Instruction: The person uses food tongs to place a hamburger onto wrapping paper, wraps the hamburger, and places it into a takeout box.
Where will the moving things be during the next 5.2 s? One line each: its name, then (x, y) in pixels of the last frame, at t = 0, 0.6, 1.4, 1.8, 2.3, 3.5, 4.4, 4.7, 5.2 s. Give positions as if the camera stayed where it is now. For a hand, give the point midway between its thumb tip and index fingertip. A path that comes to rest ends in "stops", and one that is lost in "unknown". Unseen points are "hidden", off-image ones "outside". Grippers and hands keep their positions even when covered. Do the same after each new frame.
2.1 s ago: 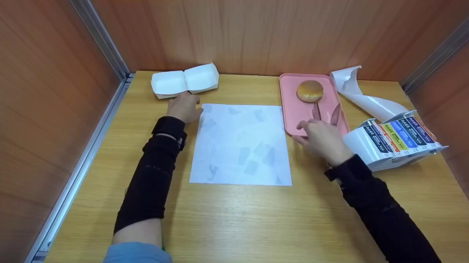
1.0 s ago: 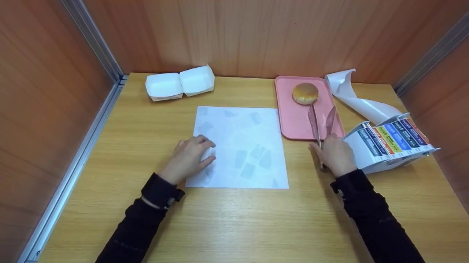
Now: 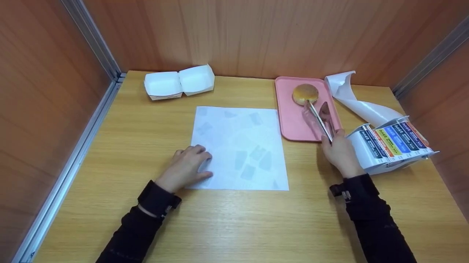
metal food tongs: (323, 124) (326, 107) (319, 107) (318, 107) (314, 106) (273, 138) (281, 127) (302, 112) (306, 111)
hamburger: (305, 94) (305, 94) (299, 94) (297, 93) (291, 90) (238, 131) stops
right hand: (327, 135) (326, 120) (318, 118) (317, 119) (315, 119) (277, 152) (286, 138) (303, 121) (309, 121)

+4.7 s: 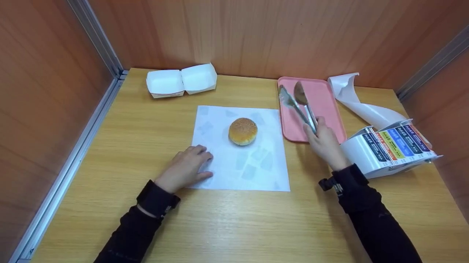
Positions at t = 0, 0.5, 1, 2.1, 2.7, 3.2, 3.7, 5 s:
left hand: (210, 167) (209, 167) (209, 167) (206, 153) (194, 123) (192, 118) (194, 119) (205, 117)
right hand: (305, 122) (311, 122) (311, 124) (267, 169) (265, 173) stops

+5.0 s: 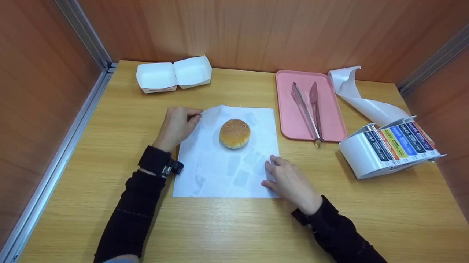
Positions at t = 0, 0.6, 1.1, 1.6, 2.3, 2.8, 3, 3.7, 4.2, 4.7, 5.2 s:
left hand: (199, 114) (222, 127) (231, 133) (232, 134) (231, 135) (233, 135) (234, 135) (229, 134) (228, 132) (227, 130) (229, 134)
right hand: (260, 174) (260, 174) (261, 174) (265, 184) (267, 174) (266, 166) (266, 159) (249, 139) (241, 134) (237, 128) (235, 128)

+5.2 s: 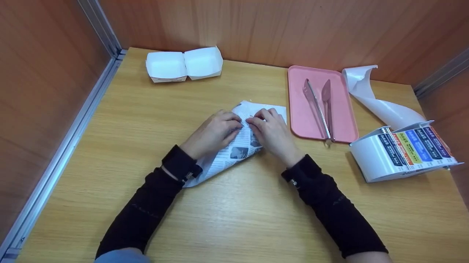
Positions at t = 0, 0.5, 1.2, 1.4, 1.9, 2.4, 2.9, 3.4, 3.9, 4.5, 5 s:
right hand: (245, 123) (266, 108) (272, 109) (275, 116) (268, 110) (253, 120) (248, 124) (265, 126) (274, 133) (272, 142) (253, 132)

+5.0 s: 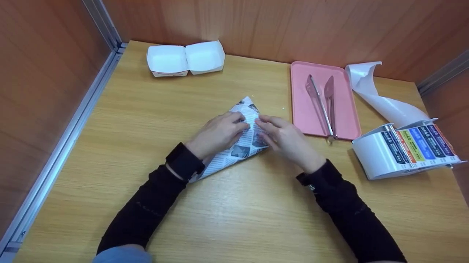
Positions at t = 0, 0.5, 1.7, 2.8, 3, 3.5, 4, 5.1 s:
newsprint-patterned wrapping paper: (243, 140) (237, 141) (236, 150) stops
left hand: (244, 130) (238, 120) (225, 109) (226, 108) (225, 109) (219, 110) (224, 109) (219, 108)
right hand: (255, 128) (248, 127) (240, 126) (241, 130) stops

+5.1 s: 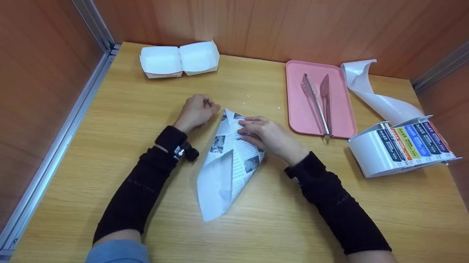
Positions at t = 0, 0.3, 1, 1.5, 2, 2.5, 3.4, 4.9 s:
newsprint-patterned wrapping paper: (231, 153) (230, 150) (228, 147) (229, 147) (232, 144) (239, 139) (245, 136) (243, 141)
left hand: (214, 109) (202, 127) (186, 166) (190, 180) (209, 154) (231, 134) (233, 131) (245, 128)
right hand: (237, 136) (238, 132) (239, 131) (239, 130) (239, 131) (242, 134) (240, 167) (248, 140)

